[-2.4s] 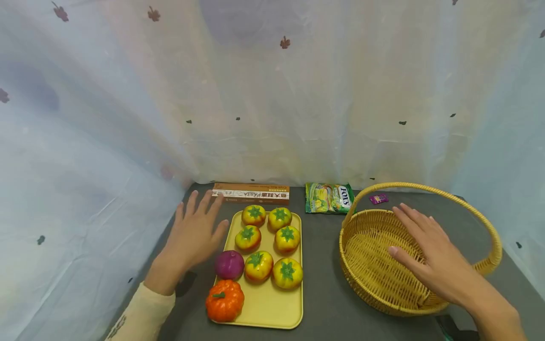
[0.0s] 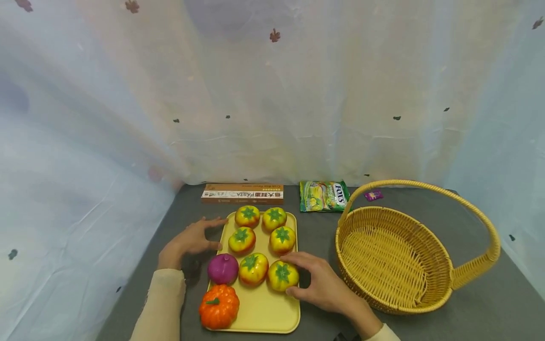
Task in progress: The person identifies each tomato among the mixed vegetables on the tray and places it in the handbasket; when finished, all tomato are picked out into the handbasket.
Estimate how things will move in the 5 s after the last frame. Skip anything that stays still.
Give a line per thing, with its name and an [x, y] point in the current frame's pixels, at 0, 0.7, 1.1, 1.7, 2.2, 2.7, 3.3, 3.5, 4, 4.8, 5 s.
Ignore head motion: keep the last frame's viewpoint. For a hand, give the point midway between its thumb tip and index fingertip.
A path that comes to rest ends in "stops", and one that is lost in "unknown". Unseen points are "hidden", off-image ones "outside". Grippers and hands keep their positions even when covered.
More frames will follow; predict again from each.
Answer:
yellow-red tomato: [283, 276] [319, 242] [350, 242] [352, 257] [344, 265] stops
yellow-red tomato: [283, 240] [283, 240] [283, 240] [283, 240] [283, 240] [283, 240] [281, 239] [280, 241] [277, 243] [380, 268] [389, 279]
right hand: [279, 277] [319, 244] [354, 241] [355, 251] [344, 240] [292, 227] [276, 233] [278, 239] [273, 241] [378, 265] [387, 276]

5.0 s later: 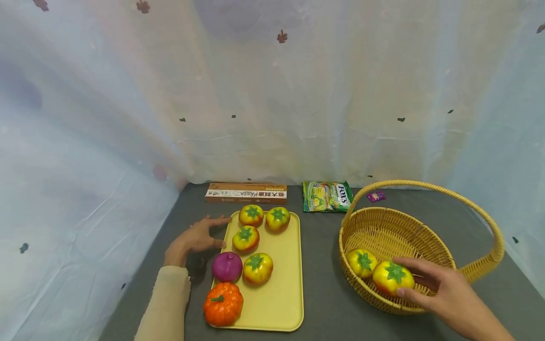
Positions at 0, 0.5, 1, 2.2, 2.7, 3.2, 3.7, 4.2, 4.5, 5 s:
yellow-red tomato: [393, 278] [371, 271] stops
yellow-red tomato: [257, 269] [257, 269] [257, 269] [257, 269] [257, 268] [268, 269] [347, 271] [411, 277] [402, 285] [379, 277]
right hand: [390, 276] [368, 270] [365, 265] [267, 254] [255, 261] [267, 266] [350, 268] [410, 275] [401, 281] [378, 277]

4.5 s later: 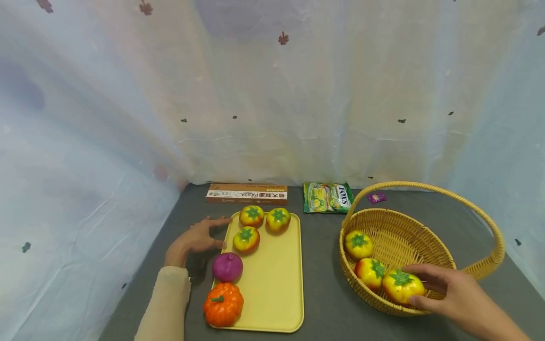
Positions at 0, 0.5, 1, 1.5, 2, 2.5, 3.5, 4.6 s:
yellow-red tomato: [403, 286] [380, 278] [380, 279] [370, 267] [360, 255] stops
yellow-red tomato: [246, 240] [246, 240] [246, 240] [246, 240] [246, 240] [246, 240] [248, 242] [422, 285]
right hand: [401, 282] [378, 278] [375, 268] [326, 250] [278, 235] [247, 235] [243, 242] [420, 281]

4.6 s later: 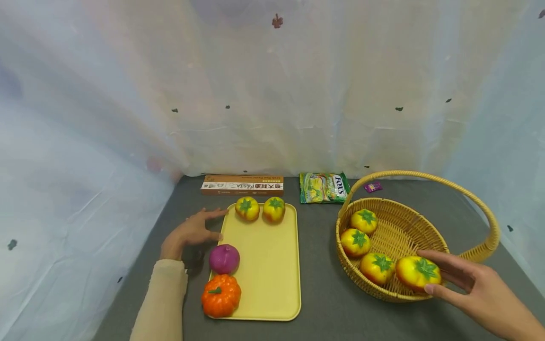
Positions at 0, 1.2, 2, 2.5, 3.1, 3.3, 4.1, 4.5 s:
yellow-red tomato: [417, 273] [377, 271] [380, 269] stops
yellow-red tomato: [273, 209] [273, 209] [273, 209] [273, 209] [273, 210] [273, 209] [311, 235] [400, 256]
right hand: [415, 269] [373, 266] [338, 237] [282, 213] [271, 207] [268, 206] [313, 234] [400, 254]

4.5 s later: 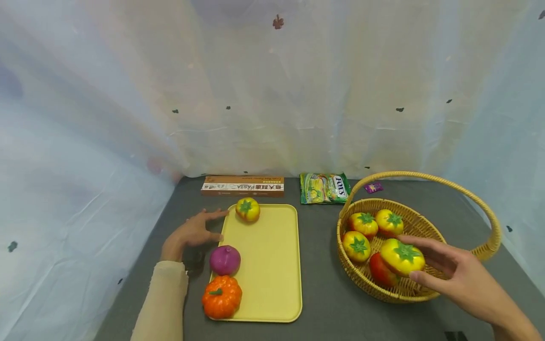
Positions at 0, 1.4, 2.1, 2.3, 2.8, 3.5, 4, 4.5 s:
yellow-red tomato: [402, 257] [393, 279] [399, 279] stops
yellow-red tomato: [247, 210] [247, 210] [247, 210] [247, 210] [247, 210] [247, 210] [244, 212] [309, 222]
right hand: [401, 255] [389, 269] [345, 237] [315, 227] [265, 206] [246, 206] [242, 211] [309, 222]

